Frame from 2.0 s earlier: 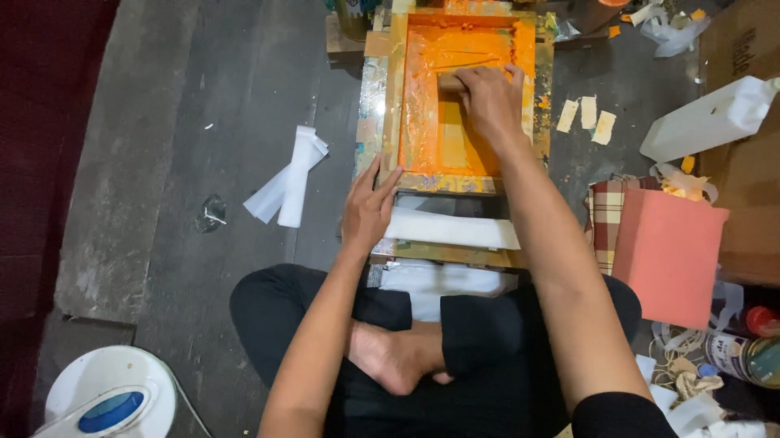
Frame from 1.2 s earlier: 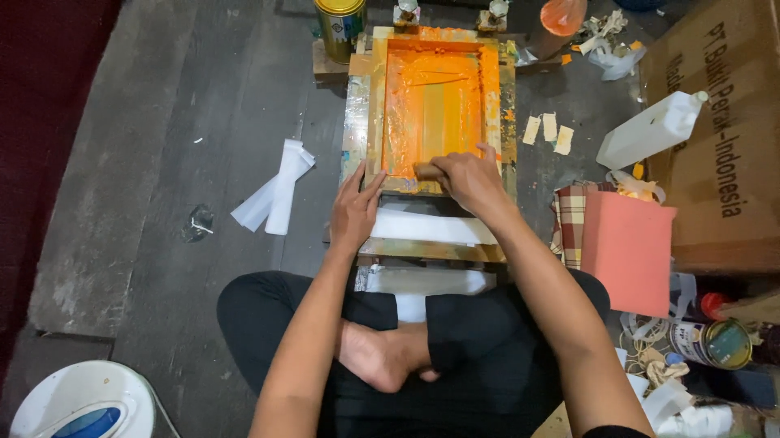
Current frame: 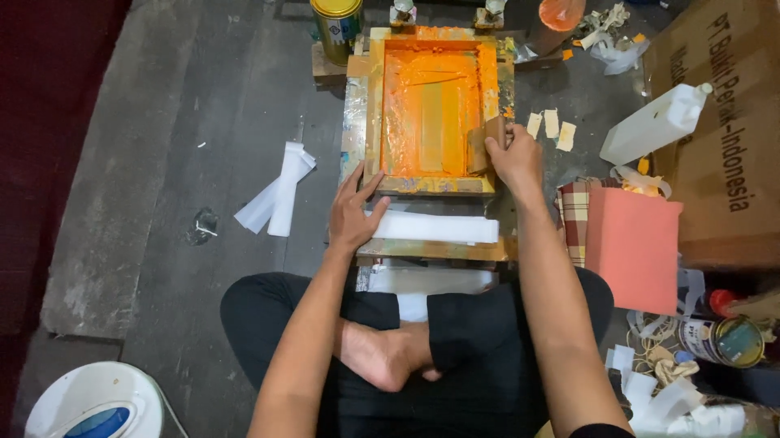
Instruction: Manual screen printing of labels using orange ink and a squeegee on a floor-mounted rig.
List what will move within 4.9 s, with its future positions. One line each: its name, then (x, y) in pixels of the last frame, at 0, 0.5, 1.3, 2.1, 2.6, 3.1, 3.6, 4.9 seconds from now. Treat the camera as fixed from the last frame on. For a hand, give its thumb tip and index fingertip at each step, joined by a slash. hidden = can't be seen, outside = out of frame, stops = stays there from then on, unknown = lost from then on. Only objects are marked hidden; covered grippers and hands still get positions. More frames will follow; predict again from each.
wooden squeegee: (486, 144) (473, 160) stops
wooden printing screen with orange ink: (431, 112) (431, 112) (442, 106) (445, 102) (444, 101) (450, 89) (448, 87) (427, 123)
bundle of white label strips: (282, 190) (282, 190) (282, 190) (282, 190) (282, 190) (282, 190) (282, 190) (302, 196)
translucent white label strip: hidden hidden hidden (435, 193) (440, 198) (428, 248) (415, 372) (351, 277)
left hand: (389, 198)/(383, 170) (397, 196)/(383, 163) (394, 190)/(392, 168) (394, 174)/(392, 151) (395, 173)/(391, 151) (395, 148)/(390, 126) (393, 151)/(388, 126) (312, 214)/(274, 192)
right hand: (490, 142)/(505, 134) (539, 149)/(544, 143) (559, 187)/(548, 184) (435, 195)/(439, 193) (443, 214)/(444, 214) (455, 285)/(454, 285) (449, 396)/(453, 400) (368, 239)/(370, 232)

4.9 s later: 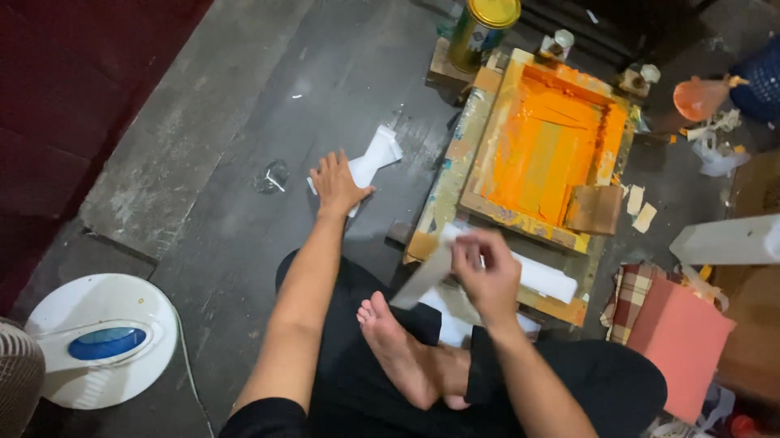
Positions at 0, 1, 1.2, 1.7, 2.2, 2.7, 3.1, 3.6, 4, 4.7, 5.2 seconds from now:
bundle of white label strips: (364, 168) (370, 175) (374, 184) (382, 170) (367, 152) (370, 176) (343, 187) (345, 184) (348, 196) (353, 189) (354, 193)
translucent white label strip: (424, 277) (363, 161) (368, 166) hidden hidden hidden hidden hidden hidden hidden hidden
left hand: (369, 190)/(341, 153) (363, 178)/(361, 178) (359, 179)/(357, 175) (369, 183)/(368, 181) (359, 176)/(356, 171) (355, 153)/(347, 160) (334, 147)/(345, 139) (319, 145)/(313, 131) (323, 148)/(316, 130) (343, 153)/(321, 135) (354, 152)/(338, 132)
right hand: (454, 247)/(461, 242) (345, 221)/(359, 213) (376, 196)/(397, 193) (381, 187)/(395, 188) (385, 178)/(387, 174) (368, 177)/(372, 174) (368, 220)/(374, 211) (387, 231)/(397, 223) (385, 247)/(395, 238) (385, 229)/(398, 225) (370, 218)/(369, 218)

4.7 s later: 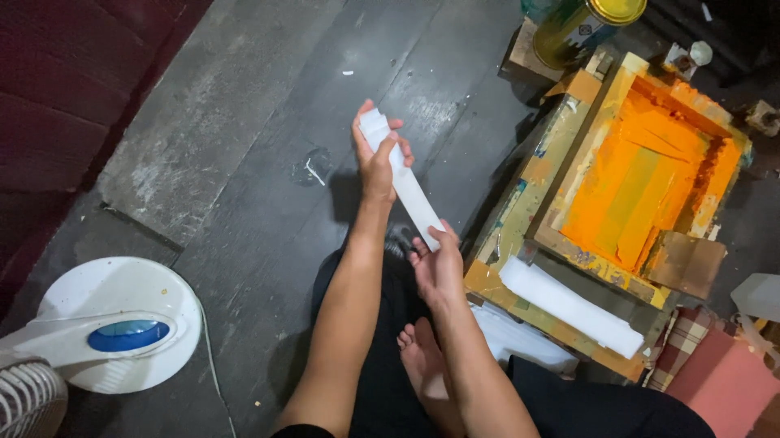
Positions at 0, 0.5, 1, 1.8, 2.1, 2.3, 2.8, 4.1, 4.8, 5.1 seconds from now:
bundle of white label strips: (403, 181) (402, 184) (425, 139) (427, 132) (424, 136) (423, 136) (420, 125) stops
translucent white label strip: hidden hidden hidden hidden hidden hidden hidden (569, 269) (607, 274) (623, 262)
left hand: (393, 132)/(367, 105) (404, 131)/(386, 101) (387, 122)/(360, 114) (390, 120)/(374, 111) (389, 120)/(375, 110) (390, 120)/(375, 108) (483, 220)/(487, 205) (513, 266)/(527, 241) (566, 262)/(563, 240) (589, 234)/(584, 223)
right hand: (431, 227)/(442, 219) (414, 212)/(411, 209) (423, 150)/(427, 147) (422, 151)/(434, 150) (419, 148)/(435, 151) (421, 142)/(435, 139) (591, 304)/(610, 294) (602, 287)/(604, 282) (654, 301)/(663, 292) (656, 299)/(666, 294)

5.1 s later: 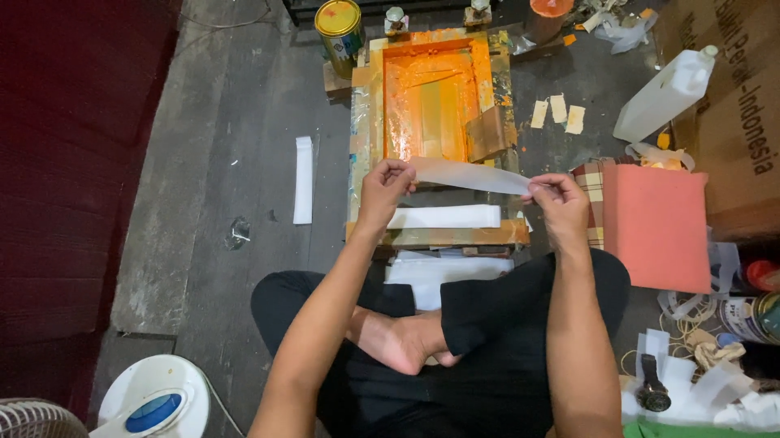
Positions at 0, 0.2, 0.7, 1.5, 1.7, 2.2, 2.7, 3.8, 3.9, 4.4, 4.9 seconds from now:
wooden printing screen with orange ink: (434, 107) (434, 107) (434, 107) (434, 107) (430, 107) (429, 97) (428, 74) (432, 54) (432, 54) (429, 58) (428, 63)
translucent white label strip: (469, 176) (471, 173) (470, 223) (537, 233) (526, 255) (460, 257) (427, 157) (434, 135) (432, 134) (428, 141) (428, 141)
left hand: (414, 172)/(410, 169) (410, 169)/(407, 164) (472, 224)/(472, 221) (391, 194)/(394, 175) (386, 187)/(387, 176) (380, 165)/(381, 150) (367, 118)/(364, 111) (367, 84)/(369, 69) (367, 86)/(369, 70) (367, 96)/(368, 79) (370, 107)/(370, 87)
right hand: (533, 187)/(537, 179) (536, 188)/(539, 180) (495, 187)/(509, 159) (547, 269)/(550, 250) (549, 279)/(545, 262) (499, 282)/(474, 255) (438, 179)/(434, 149) (415, 214)/(431, 177) (414, 210)/(429, 175) (419, 214)/(426, 176) (418, 216)/(427, 176)

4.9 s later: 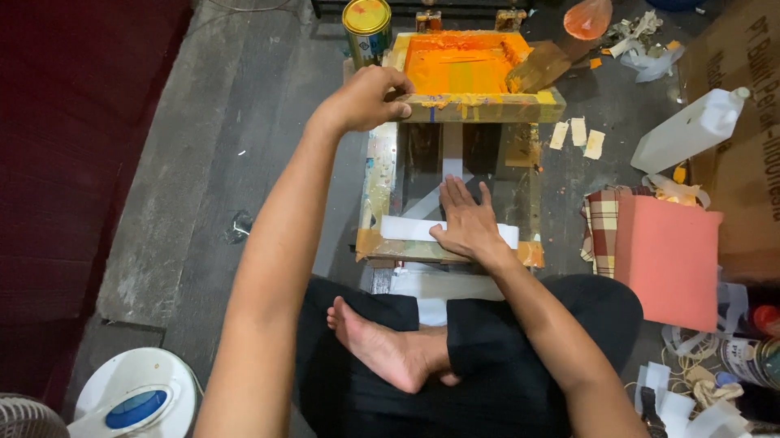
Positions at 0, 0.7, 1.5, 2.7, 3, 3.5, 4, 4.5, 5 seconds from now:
wooden squeegee: (539, 68) (539, 68) (481, 158) (416, 104) (437, 116) (474, 139) (453, 126) (434, 97) (424, 184)
wooden printing screen with orange ink: (463, 73) (452, 121) stops
left hand: (403, 112)/(406, 91) (401, 195)/(406, 175) (392, 194)/(390, 181) (403, 201)/(391, 181) (404, 202)/(393, 181) (398, 196)/(389, 175) (382, 190)/(389, 178) stops
right hand: (436, 227)/(447, 187) (519, 255)/(519, 219) (508, 160)/(533, 151) (451, 135)/(442, 126) (455, 169)/(447, 159) (459, 188)/(447, 176) (458, 162)/(449, 151) (456, 111)/(448, 110) (453, 168)/(445, 162)

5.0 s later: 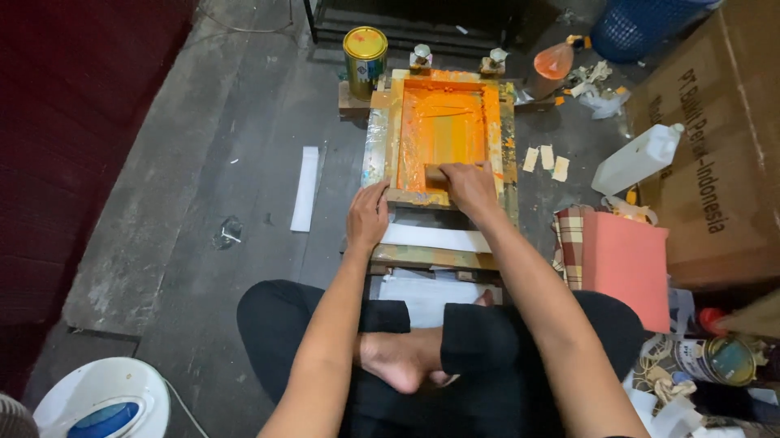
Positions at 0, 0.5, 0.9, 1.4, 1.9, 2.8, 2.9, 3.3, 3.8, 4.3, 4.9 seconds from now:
wooden squeegee: (444, 174) (445, 189) (444, 188) (446, 125) (443, 138) (447, 187) (448, 187) (450, 173) (447, 119) (448, 160) (449, 189)
right hand: (447, 177)/(440, 172) (457, 190)/(444, 182) (460, 196)/(443, 183) (453, 125)/(446, 125) (448, 144)/(442, 141) (460, 194)/(453, 190) (461, 194)/(454, 191) (466, 180)/(457, 176) (449, 118)/(449, 125) (455, 163)/(450, 164) (461, 196)/(453, 191)

